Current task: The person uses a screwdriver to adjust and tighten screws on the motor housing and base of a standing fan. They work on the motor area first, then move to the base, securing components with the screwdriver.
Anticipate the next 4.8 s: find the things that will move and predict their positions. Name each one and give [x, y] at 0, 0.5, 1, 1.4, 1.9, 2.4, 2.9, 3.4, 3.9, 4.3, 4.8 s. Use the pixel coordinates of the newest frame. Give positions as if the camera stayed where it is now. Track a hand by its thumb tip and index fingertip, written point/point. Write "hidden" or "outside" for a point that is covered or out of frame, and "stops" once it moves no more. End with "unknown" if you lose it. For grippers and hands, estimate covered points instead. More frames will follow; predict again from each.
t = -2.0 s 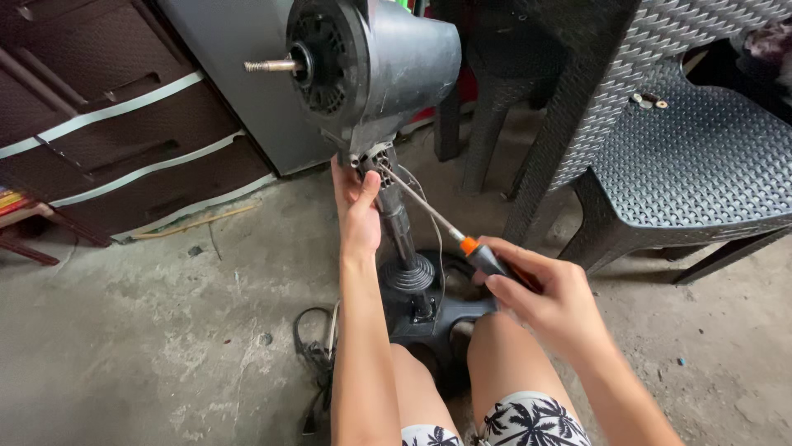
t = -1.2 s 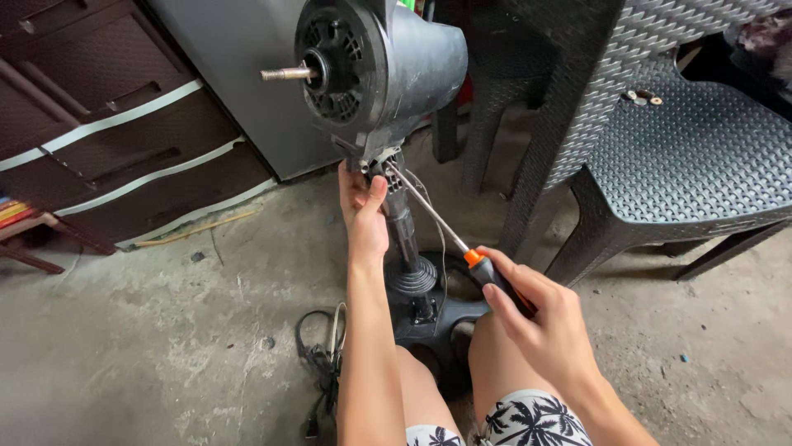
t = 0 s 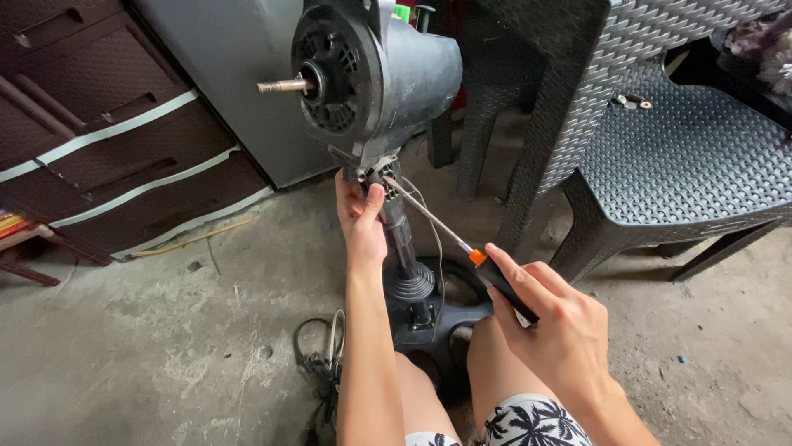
orange and black screwdriver: [476, 256] [472, 254] [468, 246] [457, 261] [457, 250] [448, 269] [451, 264] [448, 271] [454, 271] stops
right hand: [494, 291]/[489, 245] [490, 290]/[484, 242] [493, 279]/[473, 247] [468, 292]/[459, 260] [477, 292]/[455, 243] [495, 305]/[447, 279] [477, 281]/[455, 259] [471, 309]/[437, 283] [479, 297]/[447, 279] stops

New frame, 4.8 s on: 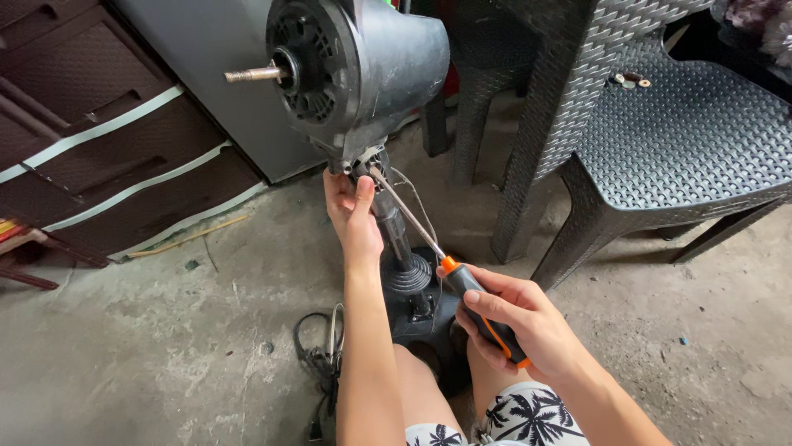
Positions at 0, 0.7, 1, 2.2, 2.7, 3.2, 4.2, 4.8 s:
dark gray standing fan without blades: [371, 166] [371, 165] [370, 167] [367, 161] [366, 164] [366, 164] [373, 166] [347, 169]
orange and black screwdriver: [448, 264] [450, 264] [450, 265] [445, 256] [460, 239] [449, 257] [471, 286] [493, 282]
left hand: [369, 179]/[346, 154] [366, 179]/[346, 157] [367, 179]/[346, 154] [365, 177]/[342, 153] [363, 175]/[343, 155] [364, 177]/[341, 152] [369, 175]/[340, 149] [303, 177]/[302, 153]
right hand: [472, 291]/[443, 267] [474, 292]/[442, 273] [475, 292]/[443, 273] [450, 298]/[444, 262] [490, 284]/[461, 222] [473, 284]/[447, 240] [466, 299]/[456, 290] [489, 296]/[475, 287]

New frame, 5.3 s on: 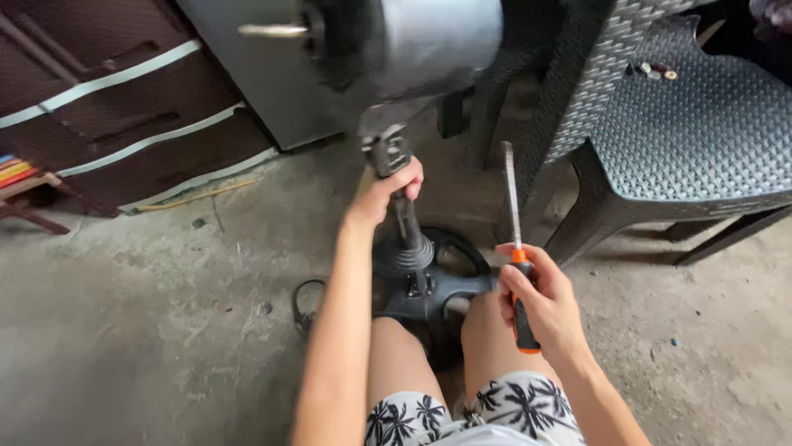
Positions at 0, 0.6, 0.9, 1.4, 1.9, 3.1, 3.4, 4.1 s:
dark gray standing fan without blades: [390, 151] [369, 145] [375, 147] [376, 147] [380, 146] [374, 148] stops
orange and black screwdriver: [519, 255] [512, 288] [450, 279] [442, 250] [444, 253] [430, 182] [455, 257] [604, 225]
small silver nut: hidden [362, 149] [362, 149] [362, 149] [362, 149] [426, 135] [440, 131] [542, 104]
left hand: [415, 170]/[415, 179] [393, 148]/[346, 154] [289, 173]/[285, 113] [364, 160]/[304, 121] [384, 158]/[362, 137] [374, 165]/[344, 139] [385, 206]/[400, 189] [527, 119]/[525, 107]
right hand: [506, 270]/[500, 253] [510, 305]/[491, 277] [456, 289]/[436, 255] [437, 266]/[430, 229] [442, 274]/[435, 235] [400, 193]/[406, 196] [428, 264]/[431, 263] [579, 229]/[579, 226]

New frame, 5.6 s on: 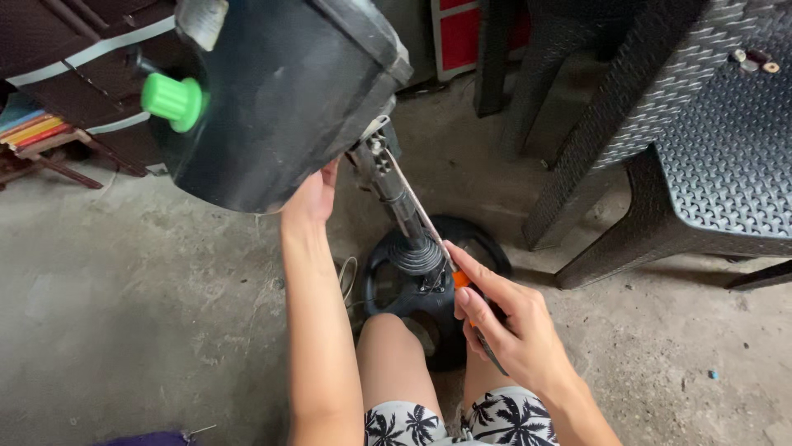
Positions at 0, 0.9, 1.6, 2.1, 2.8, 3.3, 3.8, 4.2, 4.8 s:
dark gray standing fan without blades: [376, 156] [392, 148] [384, 115] [385, 124] [386, 140] [386, 140] [382, 145] [377, 137] [369, 135]
orange and black screwdriver: [460, 279] [455, 292] [516, 280] [484, 276] [475, 258] [473, 261] [506, 230] [467, 250] [479, 228]
left hand: [317, 135]/[315, 123] [381, 160]/[374, 140] [435, 92]/[347, 90] [377, 135]/[382, 87] [354, 146]/[396, 107] [357, 147]/[396, 108] [351, 145]/[391, 107] [361, 141]/[364, 126] [410, 148]/[435, 157]
right hand: [462, 294]/[453, 246] [463, 307]/[444, 267] [505, 319]/[506, 275] [492, 305]/[490, 265] [478, 294]/[473, 232] [475, 304]/[472, 237] [521, 280]/[486, 220] [466, 297]/[454, 217] [526, 272]/[501, 218]

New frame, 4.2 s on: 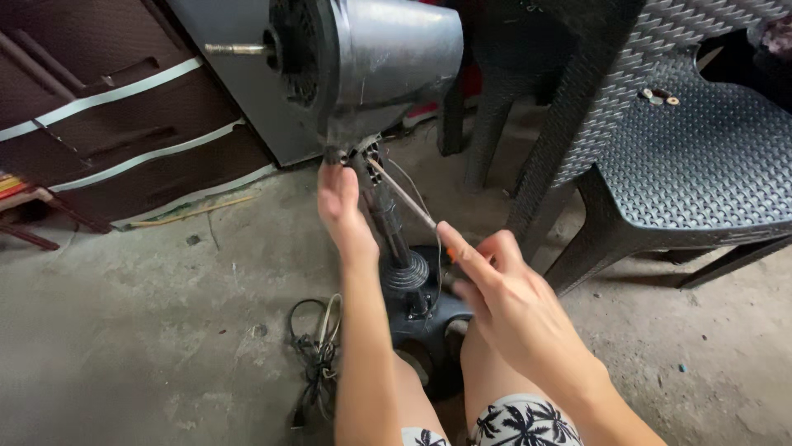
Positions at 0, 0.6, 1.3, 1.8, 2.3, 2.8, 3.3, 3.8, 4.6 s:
orange and black screwdriver: [453, 249] [460, 228] [453, 217] [459, 221] [434, 235] [442, 242] [463, 222] [444, 219] [446, 235]
left hand: [349, 171]/[349, 160] [393, 172]/[415, 178] [384, 173]/[401, 164] [391, 172]/[396, 165] [378, 175]/[386, 169] [385, 183]/[394, 166] [391, 179]/[397, 158] [375, 172]/[382, 160] [387, 173]/[391, 171]
right hand: [457, 290]/[438, 222] [504, 259]/[477, 219] [493, 277]/[453, 227] [488, 269]/[490, 227] [463, 278]/[459, 263] [487, 279]/[471, 269] [492, 262]/[490, 218] [468, 246]/[474, 227] [469, 285]/[478, 246]

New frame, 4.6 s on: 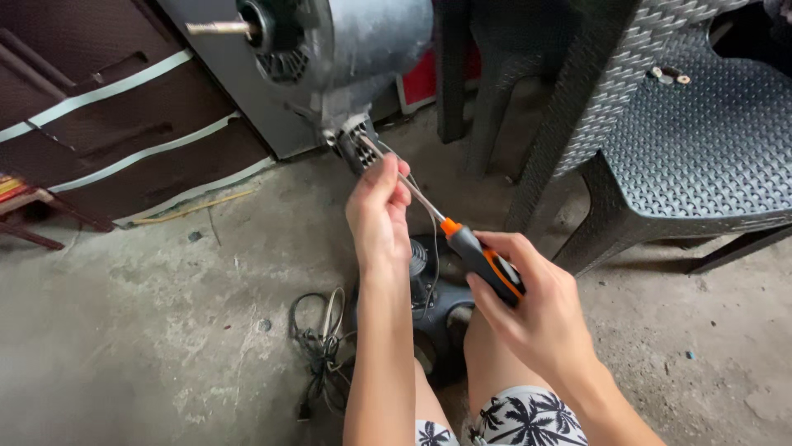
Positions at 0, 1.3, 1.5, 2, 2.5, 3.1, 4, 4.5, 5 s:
orange and black screwdriver: [449, 227] [455, 214] [435, 235] [425, 243] [439, 247] [437, 244] [427, 264] [443, 254] [443, 252]
left hand: [388, 163]/[391, 160] [393, 161]/[359, 134] [389, 159]/[355, 138] [387, 159]/[356, 133] [387, 162]/[356, 137] [389, 165]/[351, 137] [390, 171]/[360, 149] [391, 171]/[364, 152] [391, 170]/[360, 147]
right hand: [473, 279]/[482, 239] [479, 250]/[468, 210] [455, 264]/[452, 237] [455, 266]/[421, 256] [454, 276]/[443, 247] [456, 271]/[442, 249] [477, 271]/[419, 280] [452, 284]/[447, 250] [466, 272]/[446, 252]

